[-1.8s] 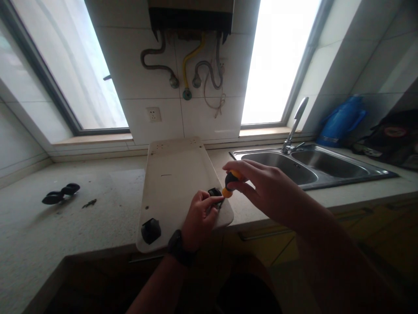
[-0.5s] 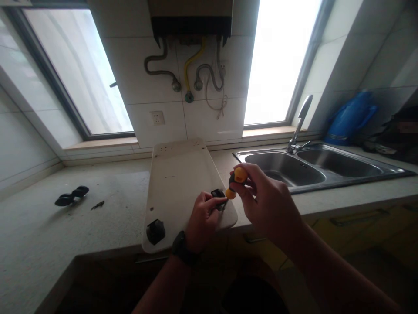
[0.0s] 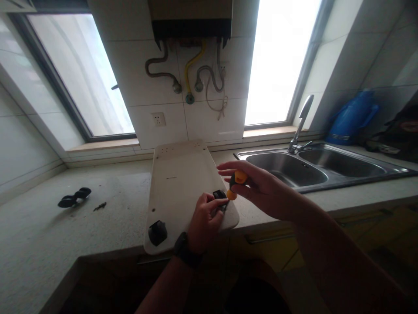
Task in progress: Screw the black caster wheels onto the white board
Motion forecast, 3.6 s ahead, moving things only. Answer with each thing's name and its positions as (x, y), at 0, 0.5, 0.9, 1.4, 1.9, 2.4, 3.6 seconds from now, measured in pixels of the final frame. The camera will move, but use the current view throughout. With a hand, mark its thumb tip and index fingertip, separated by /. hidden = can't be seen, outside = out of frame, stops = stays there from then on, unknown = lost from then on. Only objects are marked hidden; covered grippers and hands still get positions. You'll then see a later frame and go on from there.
orange and black screwdriver: (233, 189) (234, 181) (239, 184) (232, 193) (236, 188) (233, 192) (236, 188)
left hand: (220, 211)/(229, 200) (215, 207)/(229, 203) (211, 207)/(223, 199) (219, 209)/(225, 199) (215, 207)/(227, 199) (226, 208)/(231, 203) (241, 205)/(239, 202)
right hand: (233, 188)/(221, 168) (224, 189)/(219, 189) (227, 180)/(224, 177) (232, 202)/(221, 192) (234, 181)/(233, 177) (234, 198)/(223, 162) (237, 181)/(233, 172)

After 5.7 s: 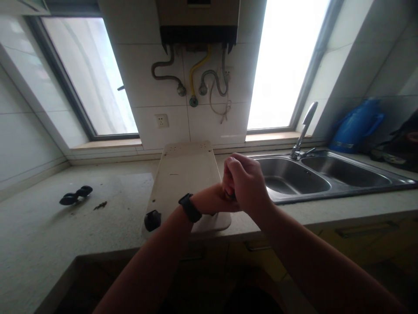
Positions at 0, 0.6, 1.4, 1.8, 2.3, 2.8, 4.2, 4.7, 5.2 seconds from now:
orange and black screwdriver: hidden (228, 195) (216, 197) (212, 197) (209, 200) (208, 199) hidden (210, 194) (211, 193)
left hand: (247, 210)/(246, 202) (207, 205)/(207, 193) (205, 206)/(211, 201) (205, 206)/(209, 201) (205, 206)/(209, 202) (205, 207)/(207, 205) unknown
right hand: (224, 160)/(231, 175) (232, 157)/(236, 177) (218, 164)/(224, 181) (201, 169)/(210, 181) (197, 176)/(208, 187) (191, 184)/(192, 193) (195, 197)/(181, 198) (202, 153)/(204, 162) (207, 178)/(197, 179)

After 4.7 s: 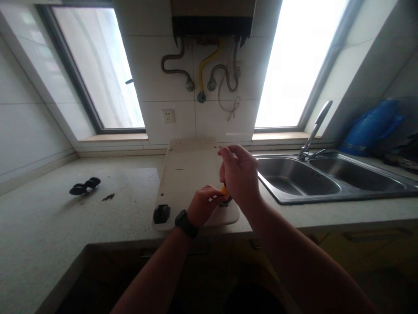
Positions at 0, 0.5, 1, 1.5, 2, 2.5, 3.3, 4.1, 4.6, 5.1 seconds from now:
orange and black screwdriver: (225, 190) (228, 189) (225, 191) (249, 196) (269, 201) (251, 222) (251, 229) (247, 234) (246, 239) (245, 204)
white board: (194, 178) (194, 178) (194, 178) (194, 178) (194, 178) (194, 178) (195, 180) (193, 182) (191, 184) (225, 180)
black caster wheel: (225, 201) (225, 201) (226, 200) (221, 202) (225, 202) (223, 202) (214, 202) (211, 198) (205, 204) (200, 208)
left hand: (225, 197)/(227, 200) (227, 196)/(230, 203) (225, 197)/(228, 199) (224, 198)/(223, 196) (222, 194)/(225, 188) (230, 210)/(233, 193) (204, 214)/(206, 203) (199, 216)/(207, 204) (196, 223)/(200, 206) (163, 225)/(162, 211)
right hand: (218, 147)/(218, 158) (225, 173)/(213, 173) (217, 153)/(227, 170) (220, 158)/(224, 171) (265, 160)/(269, 164) (230, 188)/(232, 193) (225, 195)/(226, 200) (222, 195)/(224, 203) (218, 200)/(219, 209) (236, 174)/(234, 177)

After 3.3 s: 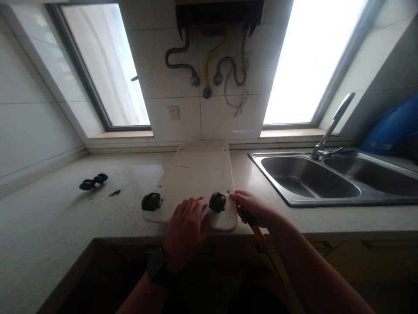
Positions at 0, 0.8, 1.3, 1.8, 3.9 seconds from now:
orange and black screwdriver: (257, 233) (253, 238) (252, 244) (251, 205) (241, 169)
white board: (197, 180) (196, 181) (194, 183) (231, 179) (231, 179)
black caster wheel: (217, 202) (215, 199) (208, 205) (203, 208) (173, 189)
left hand: (207, 215)/(209, 204) (202, 217)/(210, 205) (198, 224)/(203, 207) (165, 225)/(164, 211) (172, 195)/(177, 179)
right hand: (230, 195)/(231, 200) (226, 195)/(228, 204) (222, 201)/(223, 210) (242, 174)/(239, 176) (265, 130)/(268, 141)

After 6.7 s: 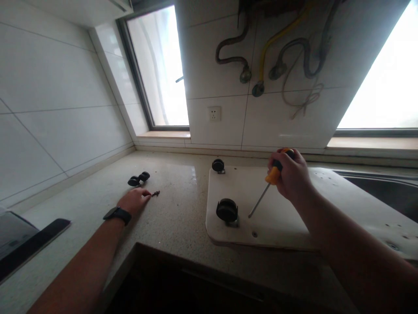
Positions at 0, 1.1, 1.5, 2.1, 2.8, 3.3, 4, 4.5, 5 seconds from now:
orange and black screwdriver: (273, 175) (263, 171) (260, 172) (262, 175) (272, 166) (282, 169) (270, 175) (261, 177) (248, 176)
small dark screw: hidden (217, 200) (216, 203) (215, 204) (218, 195) (244, 214) (239, 219) hidden hidden
left hand: (152, 196)/(151, 197) (214, 203)/(213, 205) (216, 204)/(214, 207) (210, 206)/(212, 207) (215, 212)/(218, 196) (218, 215)/(231, 201) (217, 217)/(227, 204) (221, 216)/(229, 204) (236, 218)/(238, 198)
right hand: (272, 154)/(282, 153) (273, 150)/(282, 152) (268, 152)/(280, 152) (270, 160)/(288, 152) (286, 147)/(301, 146) (293, 144)/(304, 136) (271, 157)/(288, 141) (248, 165)/(269, 139) (255, 160)/(235, 130)

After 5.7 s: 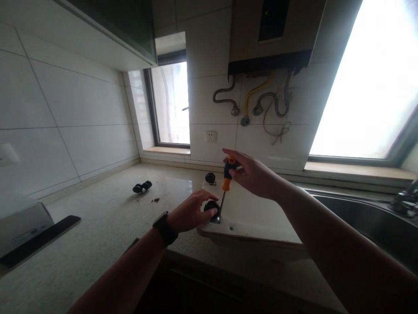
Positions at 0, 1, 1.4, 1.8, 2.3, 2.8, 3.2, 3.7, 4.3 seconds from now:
left hand: (215, 212)/(221, 202) (225, 204)/(225, 202) (227, 202)/(227, 203) (227, 201)/(227, 201) (229, 200)/(228, 200) (230, 198)/(228, 197) (227, 197)/(226, 199) (229, 195)/(224, 195) (228, 187)/(229, 190)
right hand: (231, 171)/(221, 150) (222, 171)/(218, 156) (223, 166)/(216, 158) (225, 163)/(217, 158) (219, 165)/(230, 164) (215, 169)/(230, 163) (223, 169)/(216, 161) (221, 165)/(212, 158) (222, 170)/(214, 159)

